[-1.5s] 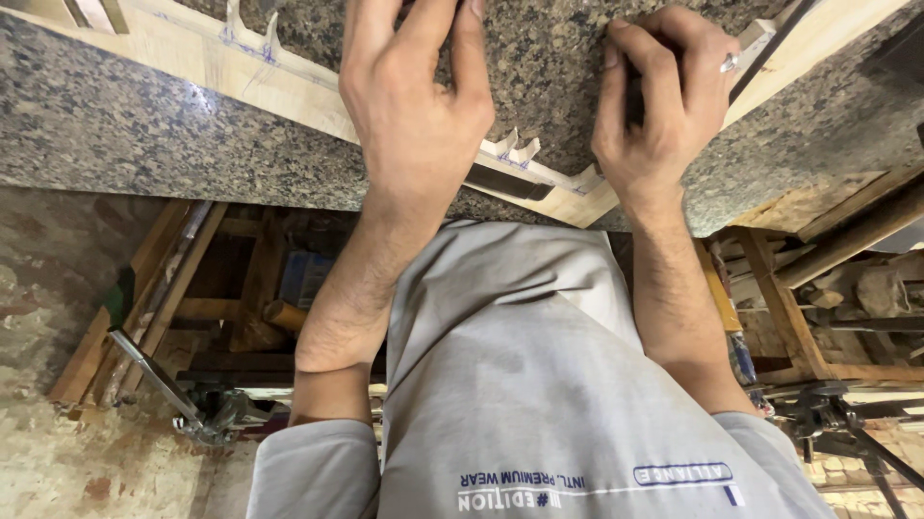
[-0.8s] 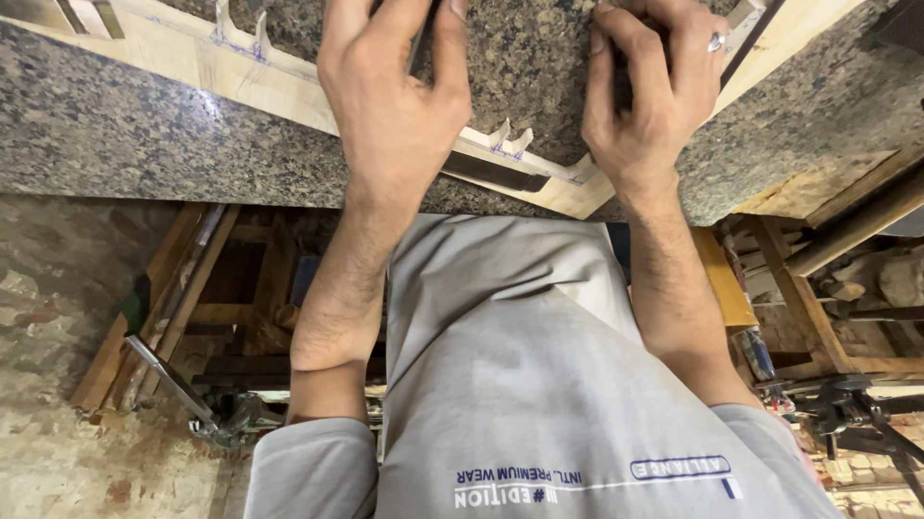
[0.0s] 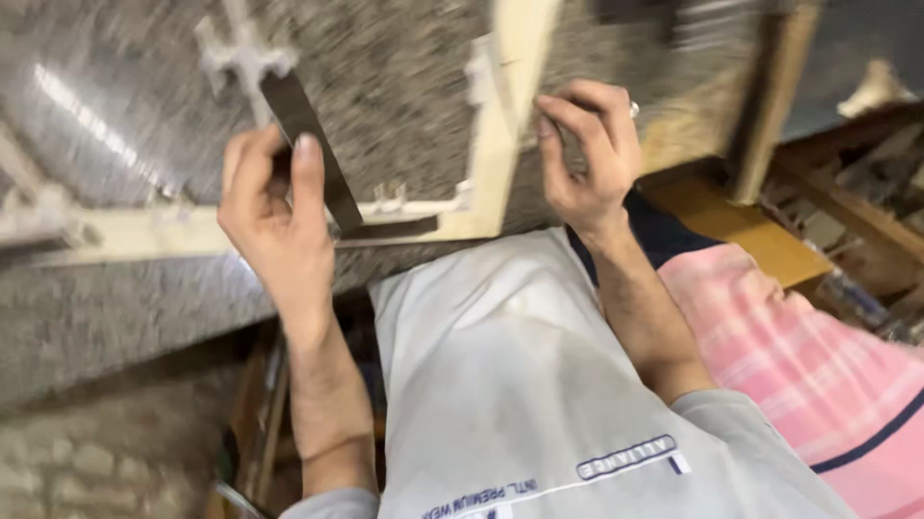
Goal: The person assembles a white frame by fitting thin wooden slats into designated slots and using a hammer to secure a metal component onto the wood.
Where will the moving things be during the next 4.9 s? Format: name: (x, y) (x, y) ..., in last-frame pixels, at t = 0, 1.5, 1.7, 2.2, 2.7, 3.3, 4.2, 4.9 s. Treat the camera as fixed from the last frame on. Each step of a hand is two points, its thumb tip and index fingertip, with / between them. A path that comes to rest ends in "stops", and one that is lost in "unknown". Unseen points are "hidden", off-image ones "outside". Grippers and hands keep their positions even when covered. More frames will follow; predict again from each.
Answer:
wooden-handled hammer: (775, 94) (862, 156) (819, 166) (818, 152) (796, 147) (814, 181) (803, 95) (771, 90)
dark bent metal strip: (310, 151) (699, 91) (687, 95) (689, 95) (682, 94) (694, 93) (671, 101) (620, 140)
left hand: (318, 126)/(306, 115) (705, 44)/(680, 49) (699, 44)/(680, 46) (700, 36)/(678, 52) (696, 36)/(668, 62) (701, 33)/(674, 50) (684, 46)/(673, 48) (648, 122)/(680, 97)
right hand: (550, 108)/(553, 93) (775, 219)/(860, 182) (741, 225)/(844, 189) (730, 217)/(833, 188) (727, 224)/(820, 198) (706, 234)/(759, 218) (770, 140)/(839, 108) (726, 106)/(774, 68)

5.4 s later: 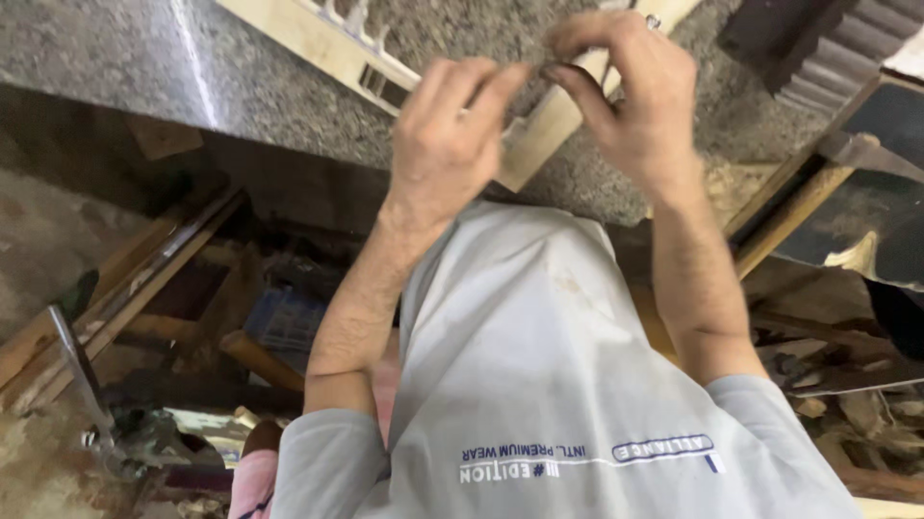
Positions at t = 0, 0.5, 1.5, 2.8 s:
dark bent metal strip: (528, 79) (468, 32) outside (823, 169)
left hand: (494, 92)/(515, 58) outside outside (794, 169)/(826, 149)
right hand: (561, 68)/(572, 44) outside outside (813, 190)/(899, 154)

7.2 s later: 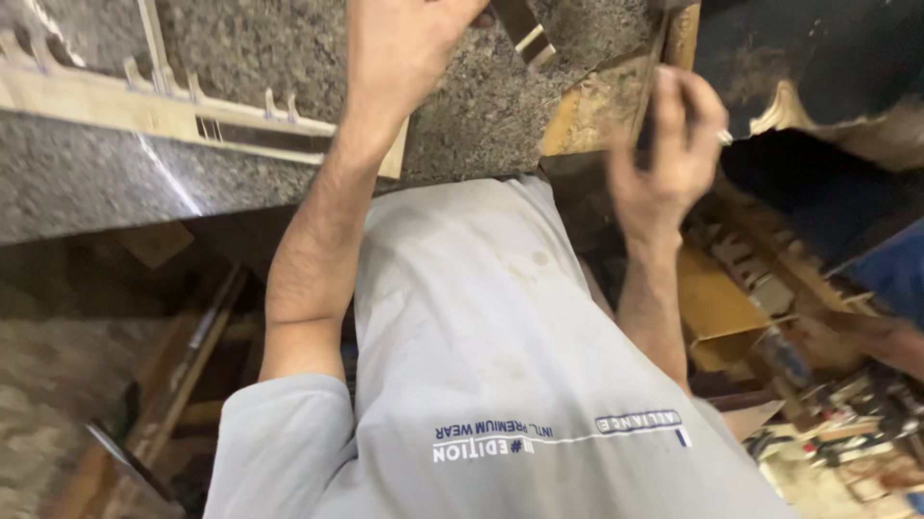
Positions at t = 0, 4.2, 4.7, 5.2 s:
dark bent metal strip: (520, 26) hidden hidden outside

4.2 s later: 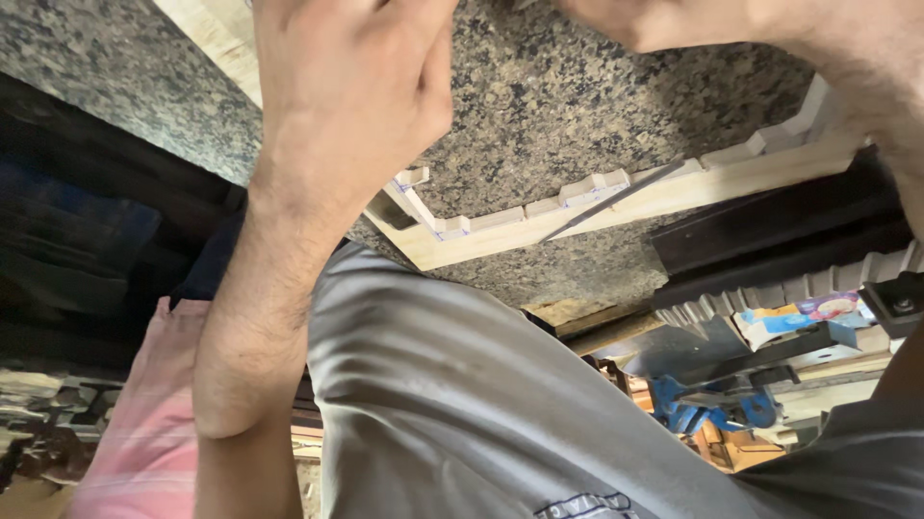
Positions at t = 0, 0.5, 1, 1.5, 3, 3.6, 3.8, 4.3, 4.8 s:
wooden-handled hammer: hidden (653, 300) (653, 300) (659, 326) (611, 372) (599, 413) (588, 362) (590, 417) (580, 356)
dark bent metal strip: hidden hidden (628, 297) (620, 356) (608, 299) (613, 301) (614, 303) (617, 304) (600, 300)

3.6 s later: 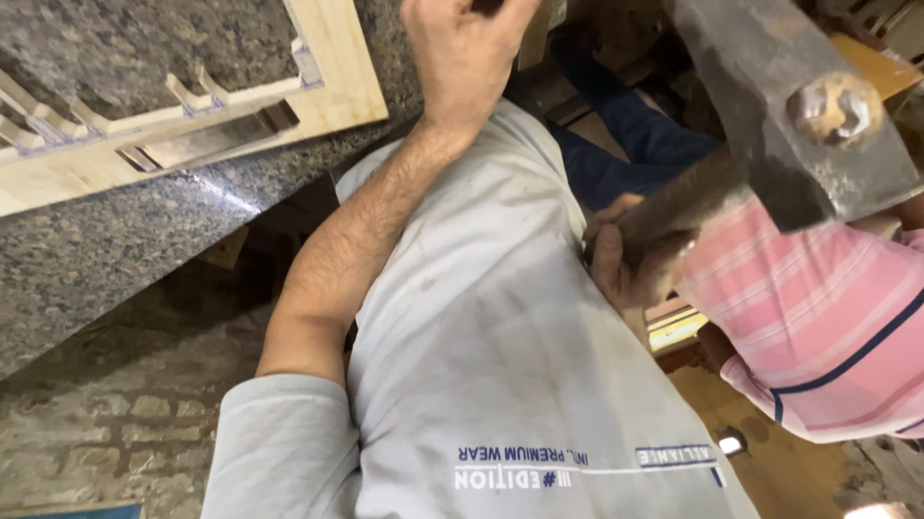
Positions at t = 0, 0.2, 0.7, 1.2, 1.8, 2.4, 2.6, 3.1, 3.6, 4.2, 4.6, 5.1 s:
wooden-handled hammer: (729, 170) (657, 112) (723, 185) (616, 123) (756, 11) outside stops
dark bent metal strip: (536, 32) (525, 38) (539, 31) (523, 51) (525, 70) (41, 194) (1, 158) outside outside outside outside outside
left hand: outside/(498, 16) outside/(499, 12) outside/(495, 13) outside/(494, 21) (519, 3)/(498, 1) (33, 167)/outside outside outside outside outside outside outside
right hand: (610, 218)/(679, 222) (589, 201)/(652, 185) (589, 215)/(643, 196) (568, 209)/(624, 189) (718, 33)/outside (306, 60)/(260, 35) (199, 41)/(134, 15) outside outside outside outside outside

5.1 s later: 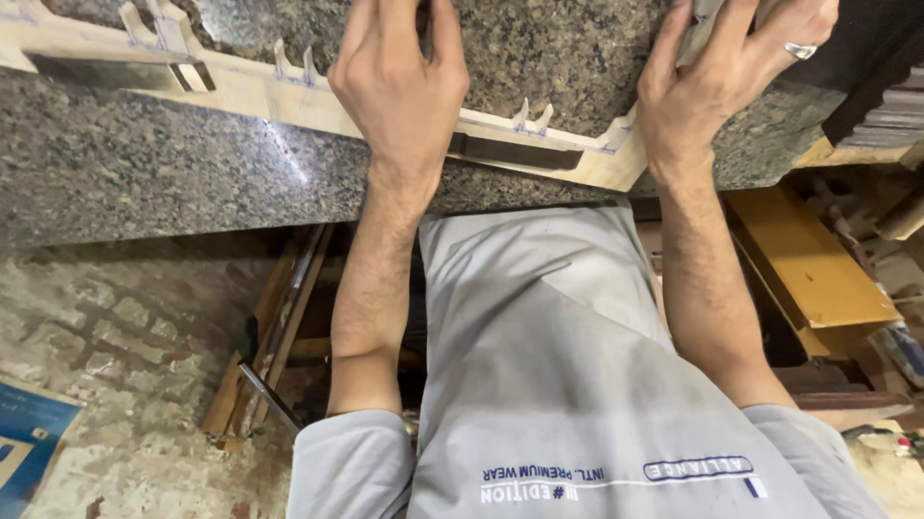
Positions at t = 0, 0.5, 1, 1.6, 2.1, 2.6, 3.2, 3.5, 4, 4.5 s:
wooden-handled hammer: (904, 216) (904, 216) (904, 216) (904, 216) (904, 216) (904, 216) outside outside outside outside
dark bent metal strip: (424, 20) outside outside outside outside outside (622, 7) outside outside outside
left hand: outside outside outside outside outside outside (655, 23)/outside outside outside outside
right hand: (690, 27)/outside outside outside outside (694, 28)/outside (793, 35)/(903, 4) (885, 105)/outside (883, 172)/outside (812, 172)/(920, 132) (843, 141)/outside

